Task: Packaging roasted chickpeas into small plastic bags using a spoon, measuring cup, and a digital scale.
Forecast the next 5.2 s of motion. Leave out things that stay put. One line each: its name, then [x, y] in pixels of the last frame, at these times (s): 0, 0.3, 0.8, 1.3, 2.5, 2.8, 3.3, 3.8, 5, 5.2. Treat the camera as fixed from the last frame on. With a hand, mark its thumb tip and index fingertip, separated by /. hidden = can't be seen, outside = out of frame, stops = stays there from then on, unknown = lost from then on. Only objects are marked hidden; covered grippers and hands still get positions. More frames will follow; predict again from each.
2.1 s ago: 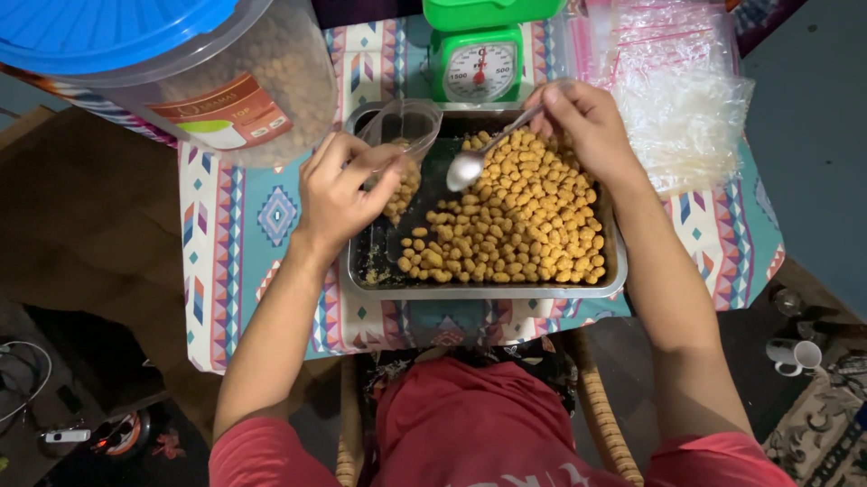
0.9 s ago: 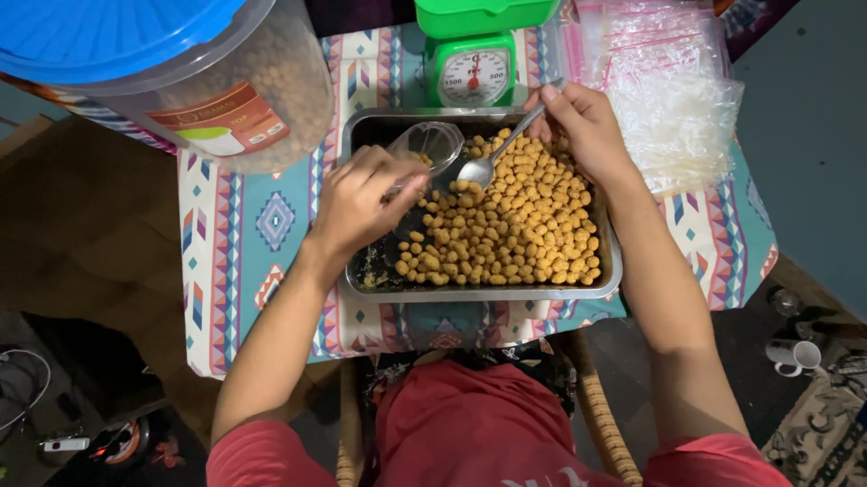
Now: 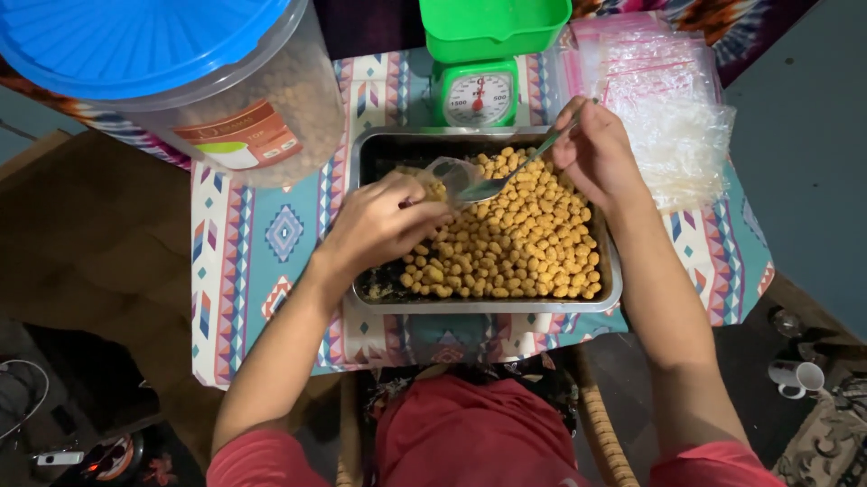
metal spoon: [515, 172] [535, 149] [497, 173] [513, 166] [504, 166] [543, 157] [492, 174] [508, 175] [534, 152] [505, 148]
left hand: [442, 220]/[440, 210] [437, 204]/[440, 193] [437, 201]/[440, 192] [439, 200]/[442, 192] [438, 205]/[434, 201] [436, 197]/[438, 191] [435, 200]/[439, 193] [437, 199]/[441, 191] [438, 202]/[437, 198] [438, 202]/[439, 197]
right hand: [587, 106]/[556, 125] [594, 80]/[564, 98] [522, 132]/[508, 149] [555, 106]/[536, 126] [586, 112]/[561, 128] [610, 83]/[574, 106] [529, 129]/[511, 145] [545, 112]/[526, 135] [587, 86]/[561, 108] [560, 101]/[536, 121]

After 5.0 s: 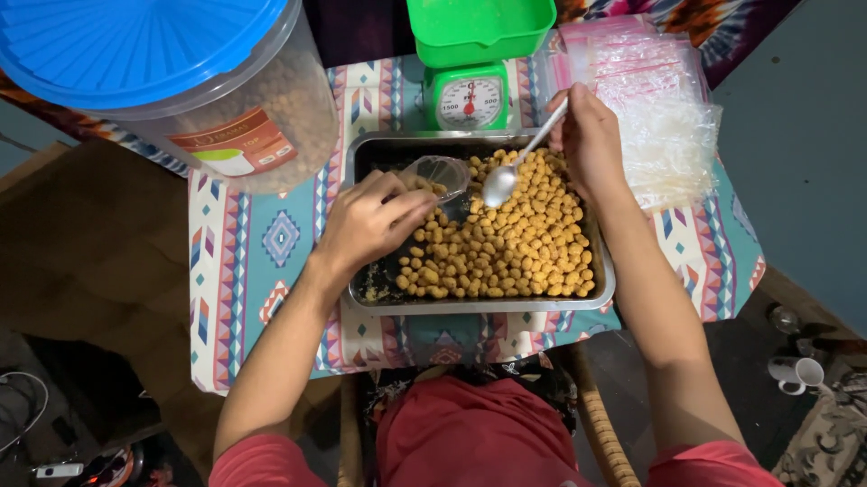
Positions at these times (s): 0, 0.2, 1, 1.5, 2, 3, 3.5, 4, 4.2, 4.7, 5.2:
metal spoon: [524, 153] [495, 150] [496, 173] [479, 178] [490, 179] [514, 182] [513, 168] [488, 157] [482, 184] [513, 191] [522, 186]
right hand: [573, 88]/[549, 110] [548, 103]/[525, 123] [540, 110]/[520, 131] [511, 128]/[498, 144] [517, 130]/[505, 156] [555, 112]/[534, 132] [586, 103]/[556, 122] [526, 122]/[507, 134] [507, 139]/[497, 166] [542, 117]/[528, 137] [565, 110]/[542, 132]

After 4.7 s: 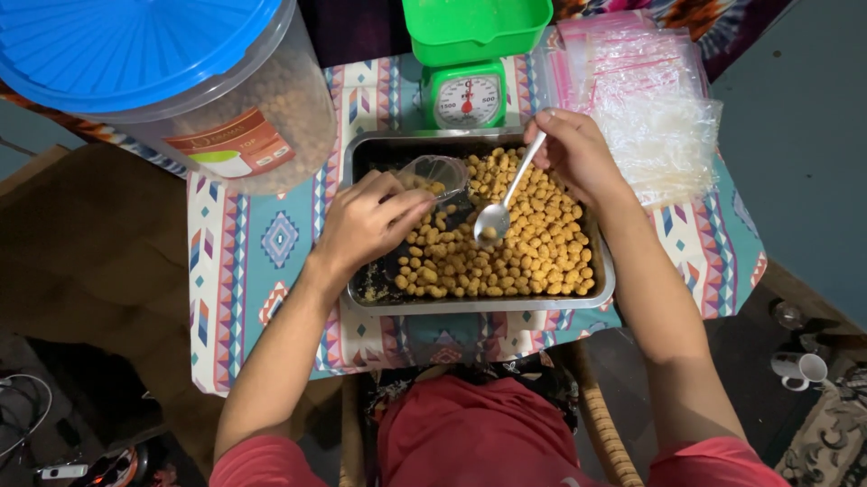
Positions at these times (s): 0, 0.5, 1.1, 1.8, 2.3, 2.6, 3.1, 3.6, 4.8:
metal spoon: [512, 189] [522, 184] [538, 159] [479, 183] [488, 167] [481, 186] [509, 182] [481, 189] [498, 180]
right hand: [540, 115]/[526, 135] [563, 107]/[540, 129] [589, 80]/[567, 104] [515, 130]/[501, 151] [535, 109]/[515, 125] [517, 131]/[503, 152] [547, 106]/[525, 127] [518, 131]/[501, 151] [538, 110]/[520, 130]

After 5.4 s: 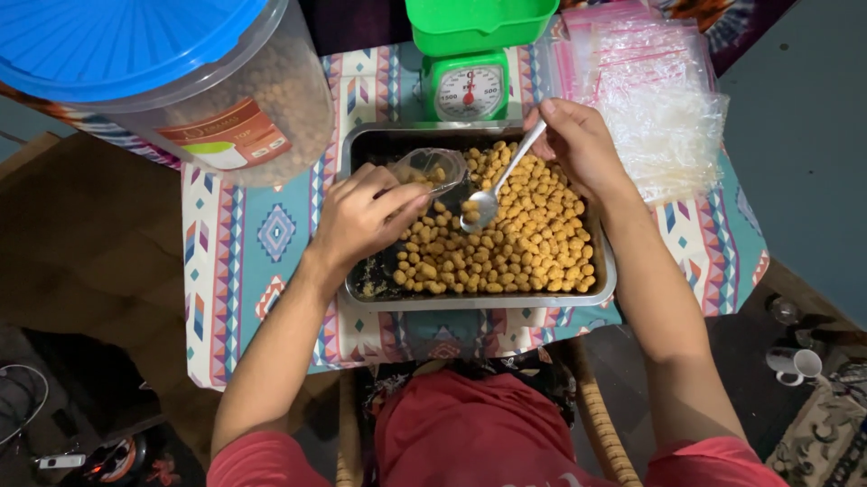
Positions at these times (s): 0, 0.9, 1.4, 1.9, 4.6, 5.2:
metal spoon: [503, 179] [519, 159] [550, 144] [558, 140] [558, 140] [550, 139]
left hand: [424, 195]/[427, 191] [426, 202]/[422, 199] [444, 237]/[407, 137] [431, 215]/[411, 164] [416, 191]/[406, 141] [431, 192]/[407, 134]
right hand: [548, 102]/[527, 122] [588, 83]/[563, 112] [600, 101]/[588, 103] [537, 386]/[525, 391] [620, 383]/[597, 360] [576, 102]/[590, 78]

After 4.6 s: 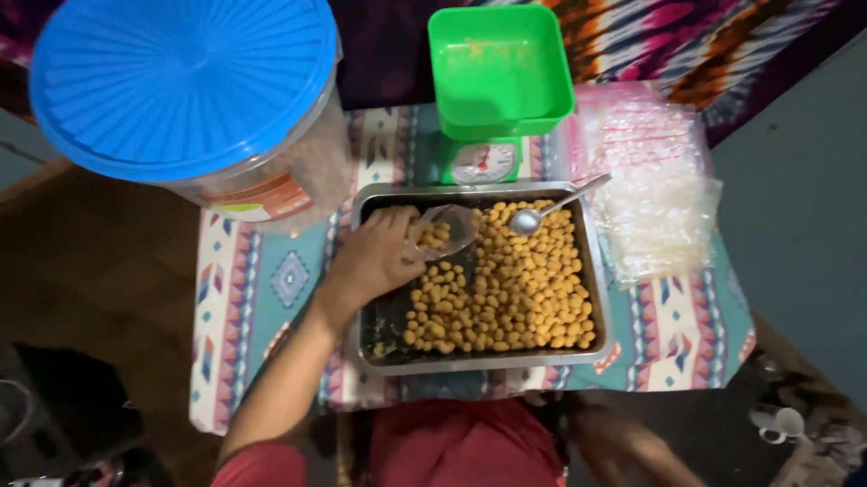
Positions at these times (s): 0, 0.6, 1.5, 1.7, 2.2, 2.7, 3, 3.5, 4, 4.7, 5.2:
metal spoon: [555, 207] [551, 208] [459, 244] [467, 237] [465, 235] [446, 273] [485, 230] [508, 203] [477, 237] [484, 228] [484, 235]
right hand: [609, 468]/[587, 442] [578, 195]/[592, 170] [493, 223]/[487, 200] [504, 205]/[500, 181] [511, 204]/[509, 189] [495, 259]/[482, 245] [517, 197]/[508, 184] [563, 164]/[559, 152] [511, 198]/[510, 185] [525, 183]/[511, 195] [515, 192]/[509, 209]

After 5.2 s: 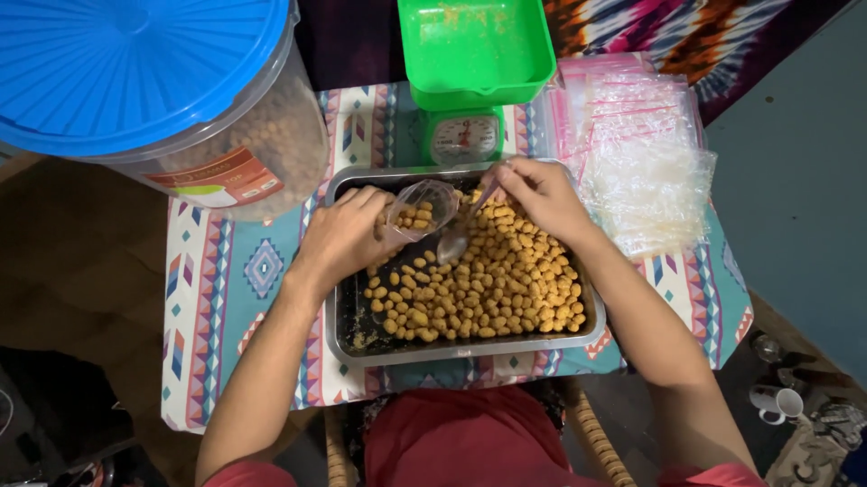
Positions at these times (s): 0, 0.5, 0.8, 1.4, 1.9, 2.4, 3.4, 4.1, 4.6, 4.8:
metal spoon: [470, 216] [470, 213] [473, 216] [491, 205] [476, 168] [472, 219] [509, 178] [490, 180] [483, 170] [474, 166]
small clear plastic bag of chickpeas: [412, 218] [413, 219] [413, 219] [415, 219] [413, 214] [408, 216] [396, 217] [372, 207] [415, 225] [416, 223]
left hand: [413, 242]/[393, 203] [407, 242]/[394, 204] [406, 243]/[394, 204] [409, 240]/[394, 202] [418, 239]/[390, 208] [416, 240]/[390, 209] [410, 238]/[394, 210] [352, 178]/[365, 169] [400, 222]/[419, 194] [402, 227]/[408, 205]
right hand: [496, 165]/[491, 184] [497, 164]/[491, 184] [507, 156]/[496, 177] [536, 139]/[517, 152] [527, 139]/[515, 135] [499, 169]/[489, 181] [580, 125]/[553, 135] [556, 131]/[532, 137] stops

